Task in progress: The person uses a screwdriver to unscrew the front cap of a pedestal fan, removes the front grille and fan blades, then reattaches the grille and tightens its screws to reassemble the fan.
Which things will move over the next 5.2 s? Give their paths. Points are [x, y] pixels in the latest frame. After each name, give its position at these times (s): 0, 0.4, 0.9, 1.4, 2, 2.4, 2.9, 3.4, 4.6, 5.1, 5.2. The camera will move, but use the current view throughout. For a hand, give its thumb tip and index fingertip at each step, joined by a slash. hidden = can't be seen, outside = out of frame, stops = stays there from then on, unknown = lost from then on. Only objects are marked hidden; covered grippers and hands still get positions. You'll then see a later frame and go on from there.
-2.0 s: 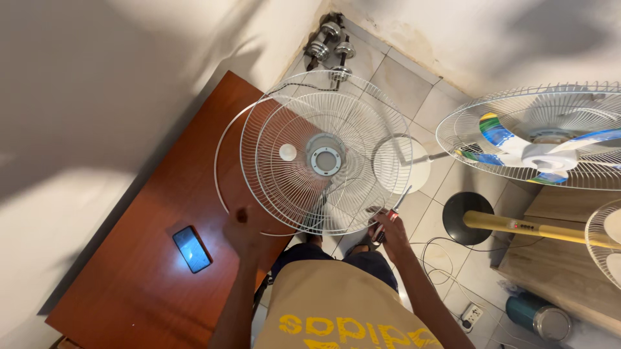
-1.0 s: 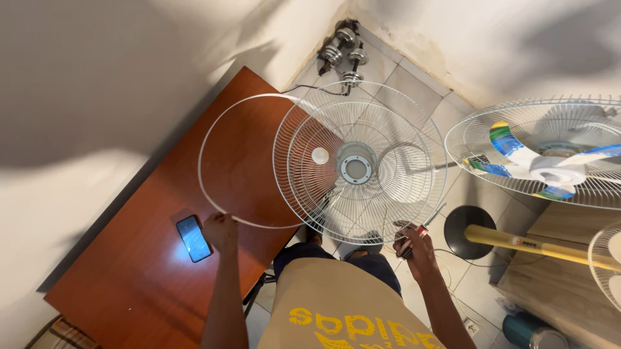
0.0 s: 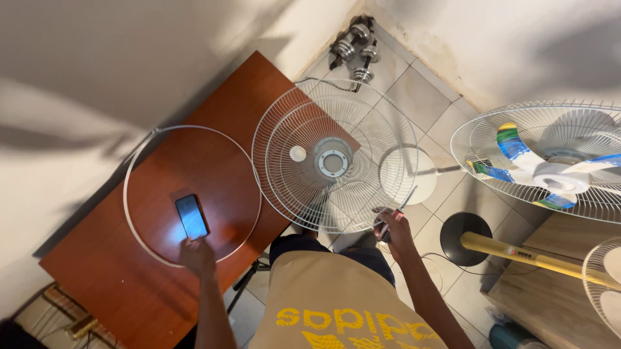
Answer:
white plastic fan rim ring: [192, 196] [193, 195] [193, 195] [193, 195] [193, 195] [193, 195] [193, 195] [193, 195] [193, 193] [179, 198] [173, 201]
large wire fan grille with solid white hub: [333, 156] [319, 165] [315, 173] [335, 177] [357, 216] [370, 228] [328, 187] [276, 169] [252, 141] stops
smaller wire fan grille with open hub: [333, 163] [319, 172] [316, 179] [268, 141] [252, 144] [255, 143] stops
screwdriver with red and white handle: [396, 213] [389, 211] [395, 208] [409, 212] [445, 276] [467, 307] [410, 255] [351, 213] [307, 193] stops
left hand: [198, 232]/[198, 238] [277, 211]/[270, 215] [291, 234]/[288, 224] [248, 208]/[244, 198] [228, 184]/[223, 175] [231, 179]/[227, 168] [235, 199]/[232, 196] [215, 266]/[217, 264] [198, 255]/[202, 261] [178, 274]/[178, 272] [167, 282]/[169, 282]
right hand: [382, 214]/[378, 218] [375, 213]/[373, 215] [382, 213]/[377, 215] [395, 215]/[392, 220] [427, 278]/[418, 276] [444, 306]/[436, 300] [395, 254]/[386, 249] [336, 216]/[329, 213] [291, 192]/[292, 196] stops

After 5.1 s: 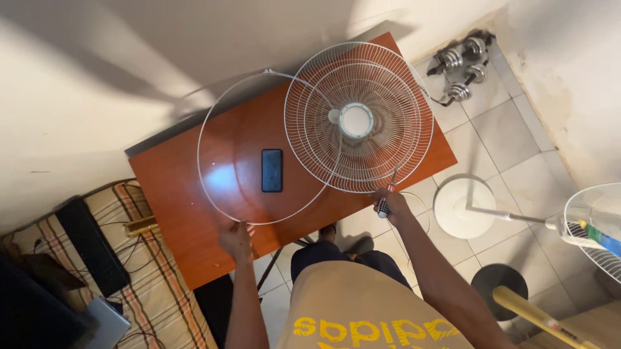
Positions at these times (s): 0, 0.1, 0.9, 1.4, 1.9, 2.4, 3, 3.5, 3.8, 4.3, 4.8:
white plastic fan rim ring: [270, 147] [265, 149] [182, 216] [279, 111] [449, 184] [562, 254] outside outside outside outside outside
screwdriver with red and white handle: [390, 190] [391, 188] [394, 184] [395, 192] [472, 251] outside outside outside outside outside outside
left hand: [243, 217]/[242, 215] [234, 220]/[234, 220] [94, 274]/[93, 273] [167, 199]/[167, 190] [354, 120]/[361, 106] [478, 175]/[487, 164] [530, 227]/[532, 214] [539, 212]/[544, 209] [537, 196]/[529, 191] [556, 191]/[557, 184] [551, 189]/[552, 183]
right hand: [374, 187]/[370, 190] [374, 184]/[373, 185] [380, 185]/[375, 183] [386, 185]/[381, 191] [468, 245]/[456, 239] outside outside outside outside outside outside

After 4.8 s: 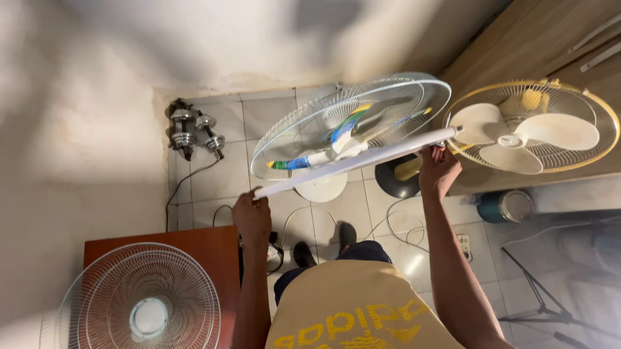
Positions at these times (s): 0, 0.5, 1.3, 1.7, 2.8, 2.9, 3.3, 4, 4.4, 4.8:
white plastic fan rim ring: [353, 163] [348, 156] [358, 156] [351, 139] [351, 133] [350, 133] [358, 130] [362, 129] [356, 132] [349, 131]
screwdriver with red and white handle: [441, 143] [445, 129] [441, 114] [450, 101] [449, 84] [450, 82] [453, 81] [448, 83] [446, 89] [448, 98]
left hand: [262, 196]/[260, 188] [266, 198]/[262, 197] [271, 179]/[268, 173] [258, 161]/[254, 150] [258, 158]/[252, 149] [257, 157]/[251, 148] [269, 153]/[260, 140] [280, 138]/[280, 124] [263, 155]/[259, 138] [252, 175]/[244, 159]
right hand: [425, 145]/[433, 147] [436, 132]/[443, 142] [437, 116]/[446, 110] [442, 104]/[448, 95] [440, 88]/[445, 79] [441, 88]/[444, 79] [441, 88]/[444, 79] [440, 86]/[445, 79] [439, 93]/[445, 86] [440, 101]/[448, 103]

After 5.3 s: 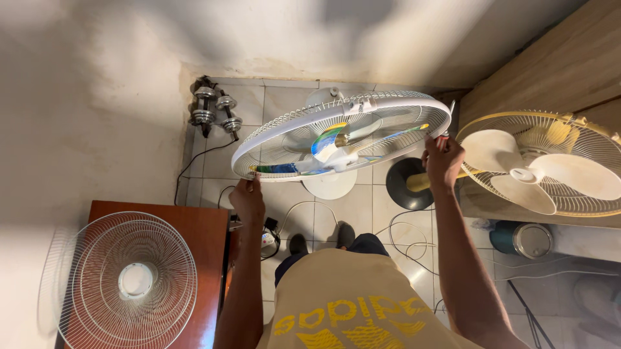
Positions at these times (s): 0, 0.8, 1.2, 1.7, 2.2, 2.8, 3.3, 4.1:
white plastic fan rim ring: [342, 140] [331, 153] [335, 146] [338, 149] [329, 149] [335, 140] [337, 144] [335, 137]
screwdriver with red and white handle: [445, 134] [389, 172] [398, 169] [401, 168] [390, 171] [395, 172] [406, 158] [415, 154]
left hand: [257, 177]/[255, 176] [278, 172]/[279, 175] [277, 174]/[275, 175] [277, 176]/[278, 177] [277, 175]/[274, 173] [274, 179]/[272, 179] [270, 179]/[268, 177] [256, 174]/[260, 179]
right hand: [426, 137]/[427, 145] [385, 153]/[385, 154] [394, 149]/[393, 155] [395, 151]/[394, 156] [383, 153]/[381, 151] [388, 153]/[387, 153] [393, 149]/[392, 150] [405, 145]/[403, 146]

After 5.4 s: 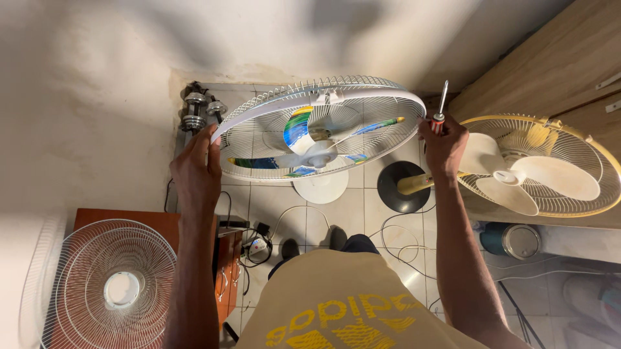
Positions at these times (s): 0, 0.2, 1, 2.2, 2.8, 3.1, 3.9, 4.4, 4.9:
white plastic fan rim ring: [319, 136] [321, 135] [322, 132] [316, 133] [331, 141] [353, 122] stops
screwdriver with red and white handle: [439, 116] [441, 110] [424, 90] [384, 93] [409, 114] [374, 171] [199, 289] outside outside
left hand: [216, 137]/[213, 125] [226, 130]/[225, 115] [269, 106]/[268, 88] [314, 107]/[313, 88] [280, 135]/[262, 104] [250, 182]/[231, 164] outside/[136, 348] outside outside
right hand: [420, 120]/[423, 121] [423, 116]/[426, 109] [405, 95]/[408, 84] [370, 102]/[378, 82] [390, 119]/[400, 99] [350, 182]/[346, 173] [205, 312]/[192, 292] outside outside

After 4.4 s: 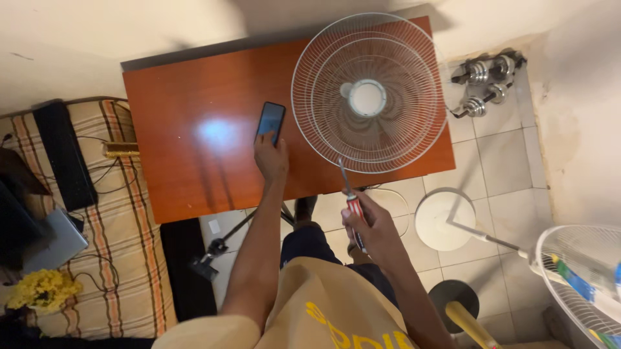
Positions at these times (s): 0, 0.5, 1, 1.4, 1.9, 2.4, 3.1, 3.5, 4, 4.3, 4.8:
large wire fan grille with solid white hub: [368, 98] [368, 98] [368, 98] [368, 98] [368, 98] [368, 98] [368, 98] [368, 98] [369, 97] [375, 99] [390, 114]
screwdriver with red and white handle: [352, 200] [363, 195] [369, 212] [378, 208] [381, 197] [377, 196] [412, 206] [435, 243] [430, 257] [428, 251] [415, 229]
left hand: [282, 137]/[272, 129] [284, 123]/[263, 113] [284, 123]/[265, 113] [284, 122]/[266, 116] [283, 124]/[266, 115] [284, 124]/[265, 116] [286, 112]/[265, 103] [356, 175]/[361, 156] [359, 168]/[365, 163] [368, 165]/[370, 162] [386, 171]/[387, 168]
right hand: [345, 213]/[342, 194] [354, 205]/[356, 194] [361, 221]/[361, 209] [368, 217]/[368, 204] [370, 206]/[372, 195] [367, 207]/[370, 193] [400, 209]/[406, 203] [424, 243]/[428, 236] [419, 258]/[421, 250] [417, 254]/[421, 245] [403, 232]/[409, 224]

